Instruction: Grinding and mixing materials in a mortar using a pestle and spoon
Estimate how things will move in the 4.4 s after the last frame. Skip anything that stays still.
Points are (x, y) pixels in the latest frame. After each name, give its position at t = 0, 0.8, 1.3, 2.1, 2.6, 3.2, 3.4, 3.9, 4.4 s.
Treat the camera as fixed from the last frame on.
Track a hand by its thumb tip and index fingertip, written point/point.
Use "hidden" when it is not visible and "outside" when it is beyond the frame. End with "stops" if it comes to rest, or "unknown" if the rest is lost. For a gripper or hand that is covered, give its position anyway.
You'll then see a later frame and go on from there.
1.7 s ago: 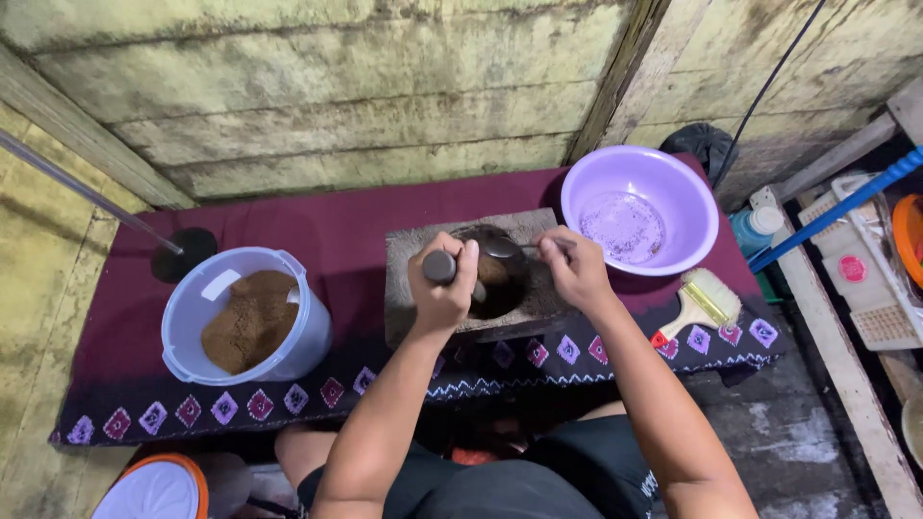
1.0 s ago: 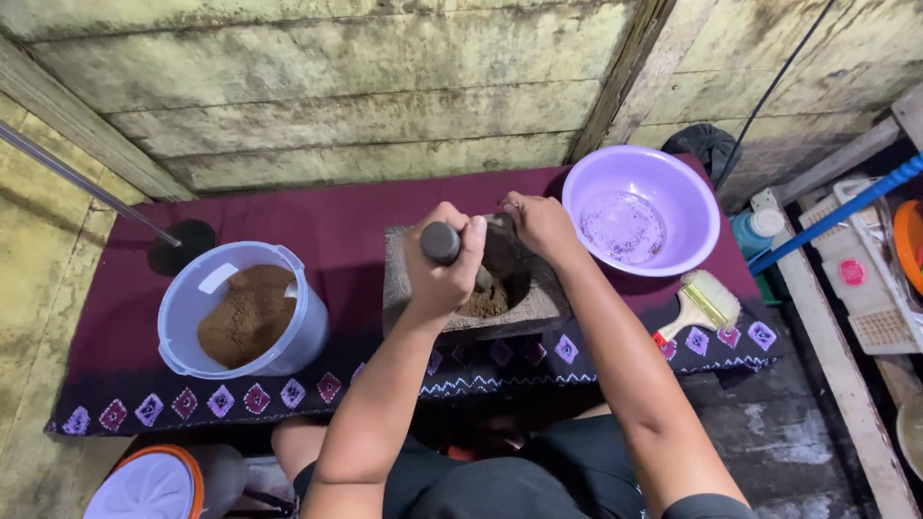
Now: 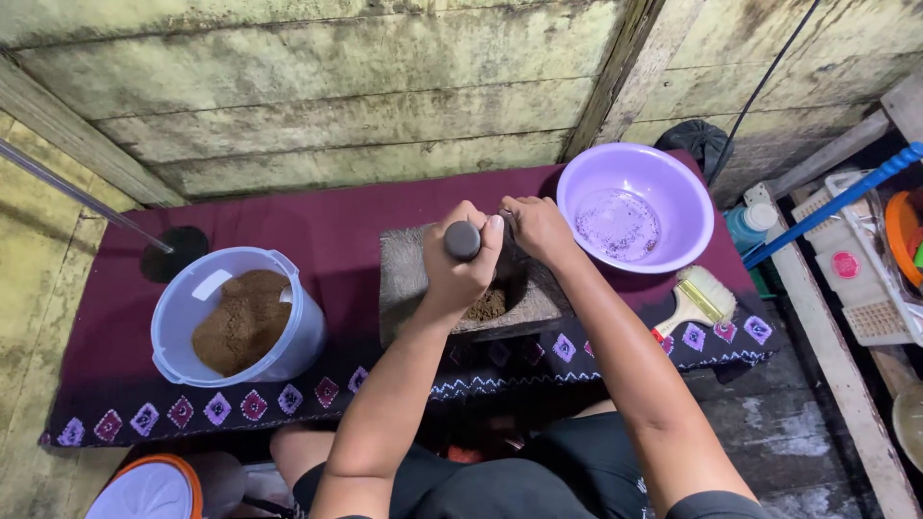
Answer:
dark metal pestle: (464, 245) (477, 244) (444, 249) (445, 259) (443, 257) (461, 241) (459, 236) (459, 234) (445, 240)
left hand: (498, 219)/(487, 246) (515, 222)/(505, 241) (484, 222)/(466, 252) (463, 232)/(459, 252) (462, 235)/(458, 254) (483, 221)/(478, 237) (480, 213)/(475, 229) (470, 201)/(468, 217) (466, 217)/(460, 235)

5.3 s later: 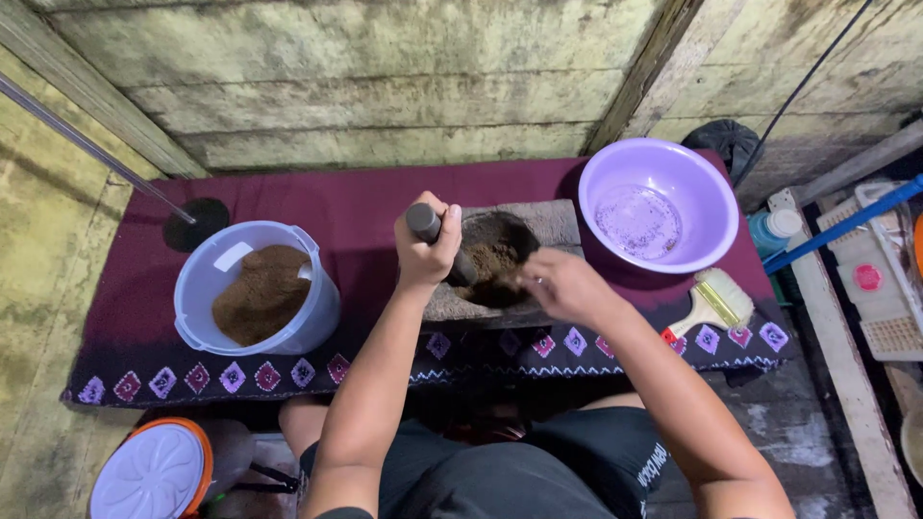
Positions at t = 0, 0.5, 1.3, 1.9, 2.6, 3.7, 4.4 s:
dark metal pestle: (438, 242) (429, 239) (460, 202) stops
metal spoon: (525, 281) (516, 283) (514, 272) (509, 276) (520, 272) (493, 265) (536, 245)
left hand: (460, 211)/(453, 228) (443, 210)/(434, 233) (468, 146)/(465, 162) (467, 168)/(472, 181) stops
right hand: (524, 284)/(532, 287) (522, 281)/(522, 288) (511, 275)/(512, 280) (494, 284)/(497, 282) (519, 266)/(517, 271) (488, 264)/(485, 268) (531, 246)/(526, 253)

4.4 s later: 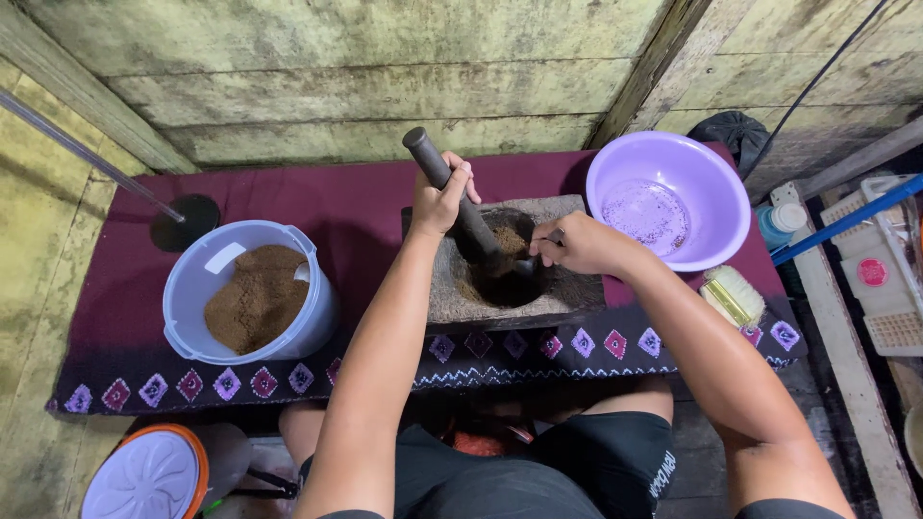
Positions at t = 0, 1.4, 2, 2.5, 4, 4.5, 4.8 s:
dark metal pestle: (457, 200) (429, 188) (440, 192) (441, 191) (435, 185) stops
metal spoon: (545, 245) (524, 282) (531, 260) (545, 262) (490, 234) (500, 247) (492, 246)
left hand: (469, 161)/(472, 175) (417, 120)/(420, 136) (426, 130)/(429, 147) (427, 128)/(426, 141) (418, 133)/(416, 143) stops
right hand: (540, 247)/(534, 253) (526, 280)/(521, 285) (536, 252)/(532, 257) (579, 290)/(562, 288) (508, 231)/(504, 226) (522, 244)/(518, 237) (514, 241)/(506, 237)

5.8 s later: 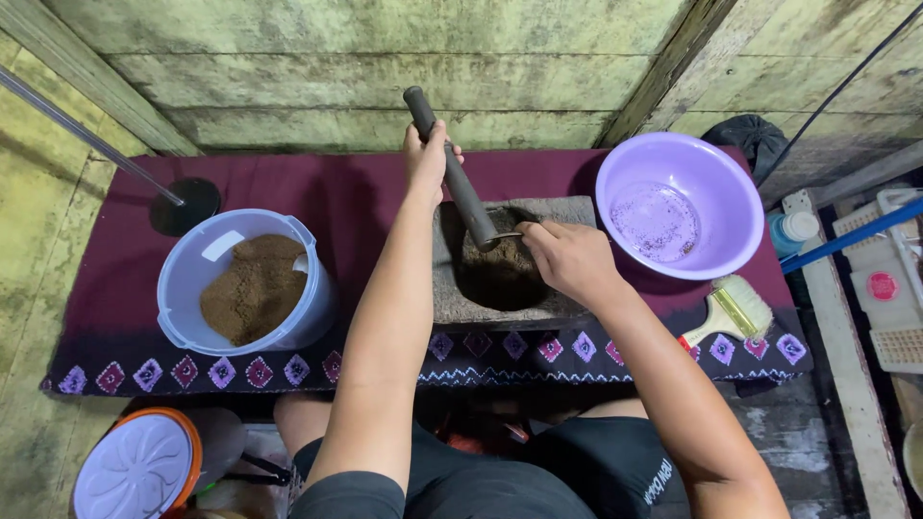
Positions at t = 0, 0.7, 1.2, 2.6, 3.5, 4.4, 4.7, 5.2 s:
metal spoon: (512, 235) (504, 249) (501, 253) (512, 242) (513, 248) (526, 250) stops
right hand: (527, 237)/(525, 235) (530, 242)/(505, 238) (522, 248)/(507, 241) (537, 232)/(530, 243) (531, 241)/(527, 245) (524, 254)/(532, 248) (529, 255)/(528, 254) (534, 247)/(536, 256)

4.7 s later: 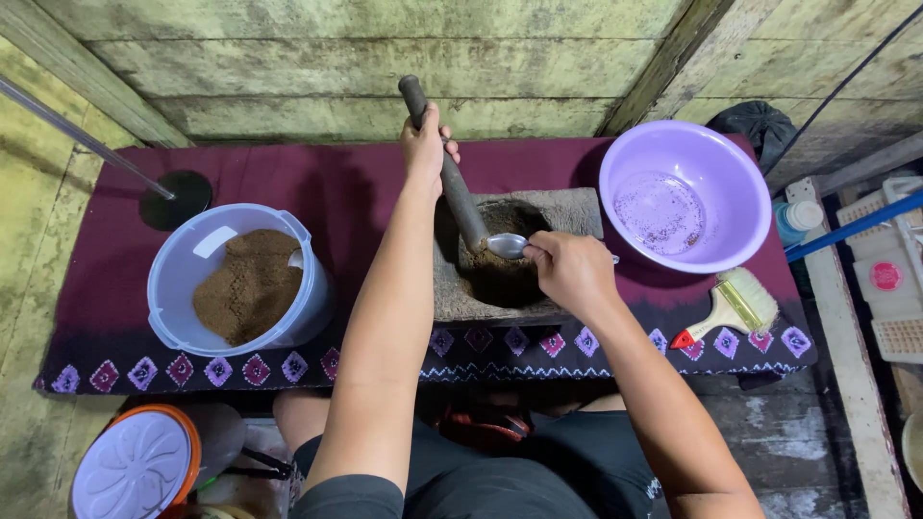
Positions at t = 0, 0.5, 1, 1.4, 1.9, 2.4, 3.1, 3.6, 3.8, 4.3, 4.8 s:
metal spoon: (522, 248) (527, 248) (518, 252) (526, 252) (522, 255) (528, 252) (527, 248) (525, 258) (533, 245) (503, 247) (514, 250)
left hand: (435, 102)/(436, 119) (430, 101)/(433, 117) (430, 101)/(432, 115) (429, 101)/(432, 115) (429, 102)/(432, 116) (429, 101)/(431, 116) (421, 98)/(428, 113) (409, 100)/(428, 107) stops
right hand: (533, 251)/(531, 250) (538, 243)/(540, 252) (529, 249)/(525, 255) (534, 256)/(541, 258) (534, 254)/(541, 264) (536, 258)/(543, 260) (534, 253)/(535, 252) (535, 259)/(533, 258) (548, 264)/(545, 246) (529, 239)/(533, 238) (550, 249)/(554, 259)

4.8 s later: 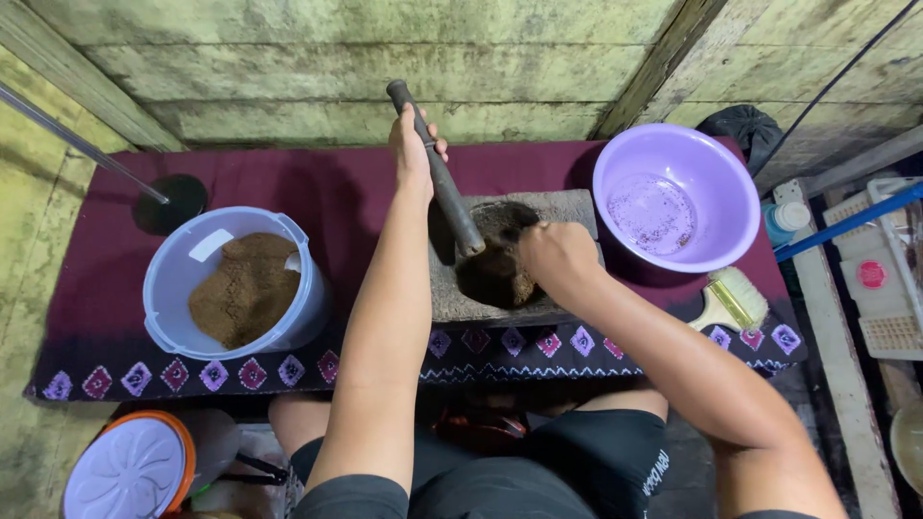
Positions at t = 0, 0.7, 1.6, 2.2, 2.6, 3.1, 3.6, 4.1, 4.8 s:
metal spoon: (512, 251) (513, 243) (505, 235) (523, 257) (513, 261) (501, 265) (488, 269) (501, 271) (518, 274)
right hand: (547, 249)/(551, 259) (526, 245)/(536, 248) (523, 224)/(512, 225) (539, 251)/(553, 267) (532, 267)/(551, 279) (531, 271)/(549, 284) (512, 273)/(527, 283) (513, 281)/(519, 295) (541, 234)/(554, 249)

